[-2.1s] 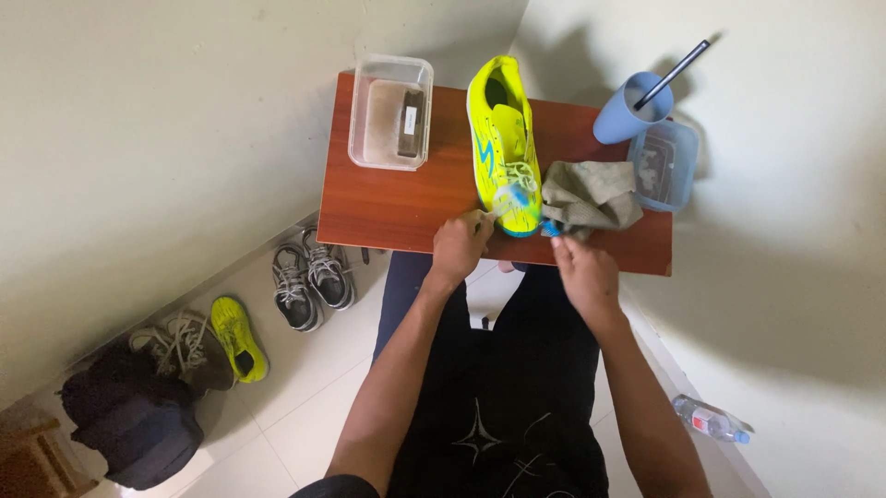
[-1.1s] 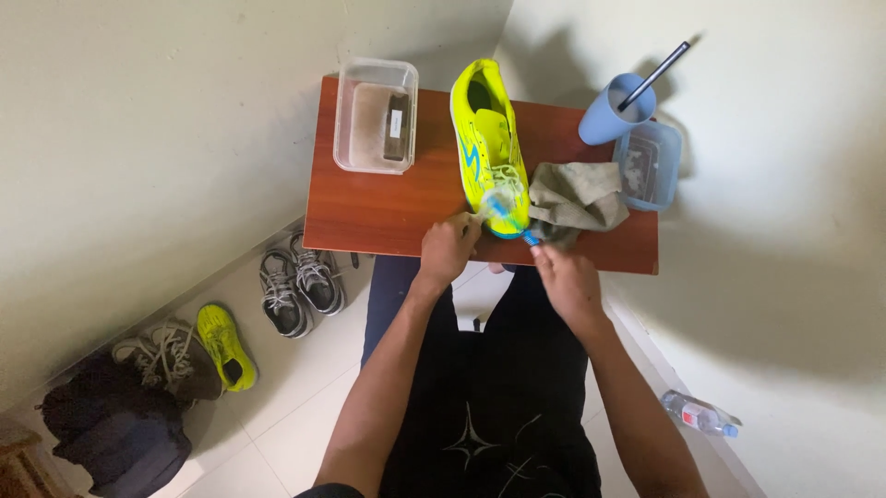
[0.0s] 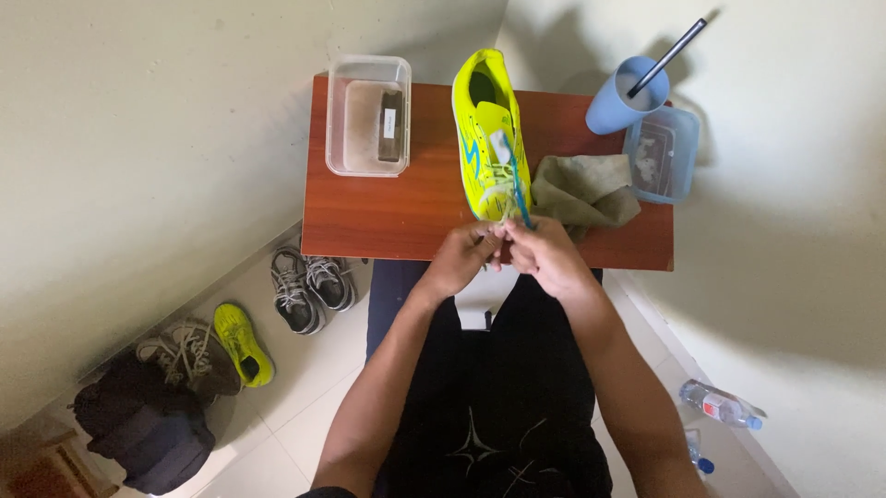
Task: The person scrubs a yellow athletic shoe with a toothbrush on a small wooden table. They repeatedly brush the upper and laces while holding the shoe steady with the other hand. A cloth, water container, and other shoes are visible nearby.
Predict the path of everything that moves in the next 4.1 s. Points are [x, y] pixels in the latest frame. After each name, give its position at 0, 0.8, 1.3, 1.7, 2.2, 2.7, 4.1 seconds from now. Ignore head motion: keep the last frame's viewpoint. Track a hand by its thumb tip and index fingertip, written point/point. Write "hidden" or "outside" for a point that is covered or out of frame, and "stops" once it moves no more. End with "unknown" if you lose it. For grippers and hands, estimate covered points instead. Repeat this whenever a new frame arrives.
blue toothbrush: [516, 187] [528, 209] [533, 226] [519, 239] [535, 225] [527, 234] [537, 232]
left hand: [503, 231]/[508, 250] [484, 219]/[485, 241] [478, 224]/[483, 246] [476, 223]/[484, 239] [479, 228]/[483, 232] [481, 227]/[475, 235] [483, 232]/[476, 233]
right hand: [501, 220]/[504, 238] [545, 227]/[560, 262] [544, 247]/[557, 264] [534, 257]/[548, 274] [551, 248]/[561, 263] [540, 258]/[550, 265] [546, 258]/[554, 262]

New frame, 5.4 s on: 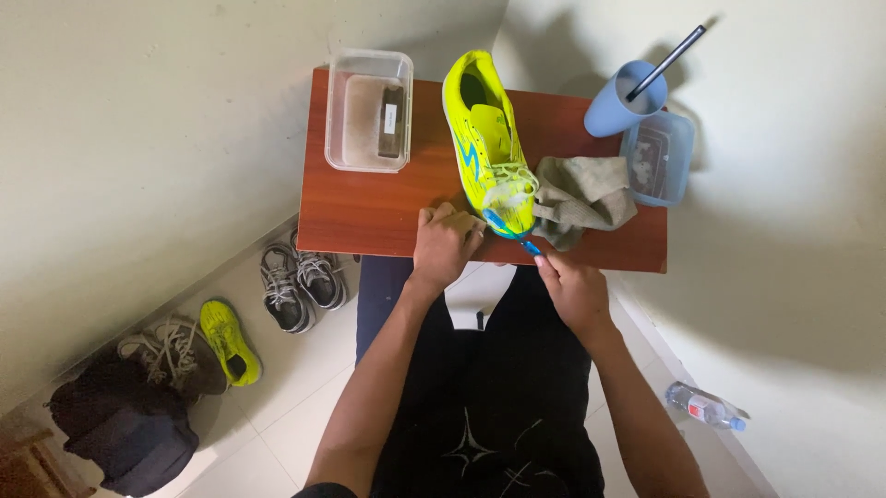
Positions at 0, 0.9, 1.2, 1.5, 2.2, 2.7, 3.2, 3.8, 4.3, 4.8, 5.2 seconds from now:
blue toothbrush: [523, 242] [525, 241] [527, 241] [524, 241] [546, 230] [518, 244] [541, 230] [542, 232] [525, 245] [533, 242] [515, 250]
right hand: [539, 261]/[547, 269] [540, 261]/[543, 259] [539, 261]/[544, 266] [540, 260]/[547, 273] [557, 252]/[562, 266] [530, 266]/[538, 273] [551, 254]/[557, 265] [556, 255]/[561, 273] [536, 266]/[547, 279] [543, 265]/[552, 281] [530, 273]/[540, 282]

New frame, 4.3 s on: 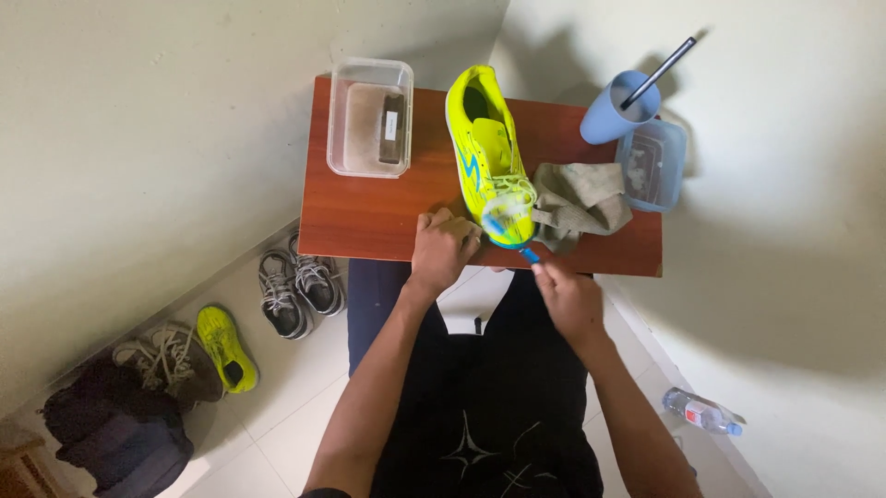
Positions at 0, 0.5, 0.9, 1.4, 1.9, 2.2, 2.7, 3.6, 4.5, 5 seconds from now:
blue toothbrush: [523, 249] [531, 246] [513, 254] [538, 232] [537, 243] [547, 236] [545, 242] [529, 249] [575, 208] [554, 161]
neon yellow athletic shoe: [489, 155] [486, 156] [487, 157] [486, 157] [487, 156] [488, 157] [487, 155] [490, 153] [465, 164] [425, 191]
left hand: [477, 237]/[470, 237] [478, 238]/[470, 238] [477, 236]/[469, 238] [477, 235]/[469, 239] [478, 237]/[468, 237] [478, 237]/[469, 236] [478, 236]/[469, 238] [478, 238]/[468, 238] [472, 230]/[459, 222] [518, 213]/[513, 193]
right hand: [534, 270]/[546, 282] [541, 269]/[550, 285] [528, 276]/[538, 286] [551, 255]/[558, 263] [547, 268]/[556, 278] [557, 261]/[565, 278] [558, 264]/[567, 281] [542, 270]/[553, 281] [586, 237]/[583, 241] [570, 169]/[575, 174]

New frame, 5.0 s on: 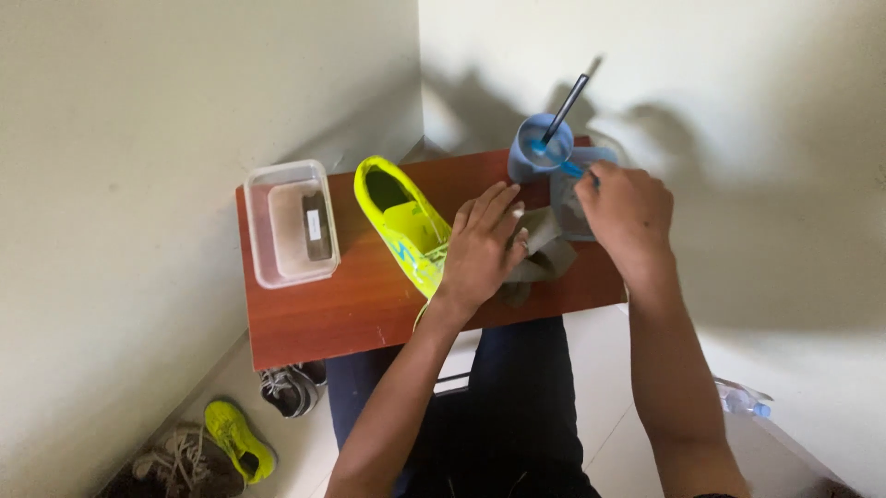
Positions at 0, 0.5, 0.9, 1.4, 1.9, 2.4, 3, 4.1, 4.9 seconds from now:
blue toothbrush: [569, 167] [550, 186] [589, 201] [533, 288] [544, 257] [552, 246] [560, 234] [552, 250] [569, 228]
neon yellow athletic shoe: [410, 230] [410, 230] [410, 230] [469, 207] [497, 168] [498, 160] [499, 157] [511, 155] [511, 153]
left hand: [526, 230]/[522, 206] [530, 229]/[526, 198] [512, 229]/[509, 208] [465, 285]/[455, 277] [499, 257]/[492, 253] [497, 262]/[494, 256] [501, 261]/[494, 256] [513, 233]/[507, 241] [502, 232]/[514, 253]
right hand: [587, 178]/[591, 181] [571, 180]/[576, 194] [622, 220]/[612, 226] [549, 300]/[557, 306] [564, 272]/[567, 286] [569, 262]/[574, 271] [582, 250]/[581, 257] [574, 265]/[570, 269] [575, 257]/[562, 261]

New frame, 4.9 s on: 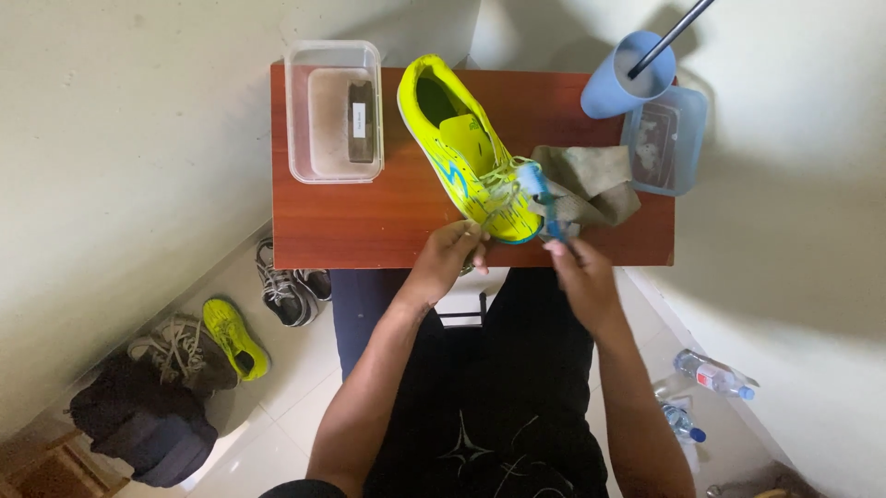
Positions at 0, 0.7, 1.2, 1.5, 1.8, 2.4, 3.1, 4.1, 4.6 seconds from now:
blue toothbrush: [548, 216] [544, 220] [527, 239] [529, 238] [550, 219] [519, 236] [512, 246] [524, 239] [509, 249]
left hand: [478, 226]/[492, 246] [481, 230]/[489, 234] [481, 231]/[486, 251] [482, 230]/[485, 249] [485, 229]/[475, 224] [479, 231]/[476, 212] [472, 229]/[470, 221] [469, 232]/[473, 202] [466, 231]/[471, 198]
right hand: [555, 246]/[543, 250] [562, 244]/[568, 238] [548, 256]/[546, 247] [552, 255]/[555, 245] [566, 245]/[564, 231] [540, 255]/[536, 242] [531, 266]/[532, 251] [540, 264]/[541, 246] [525, 272]/[526, 254]

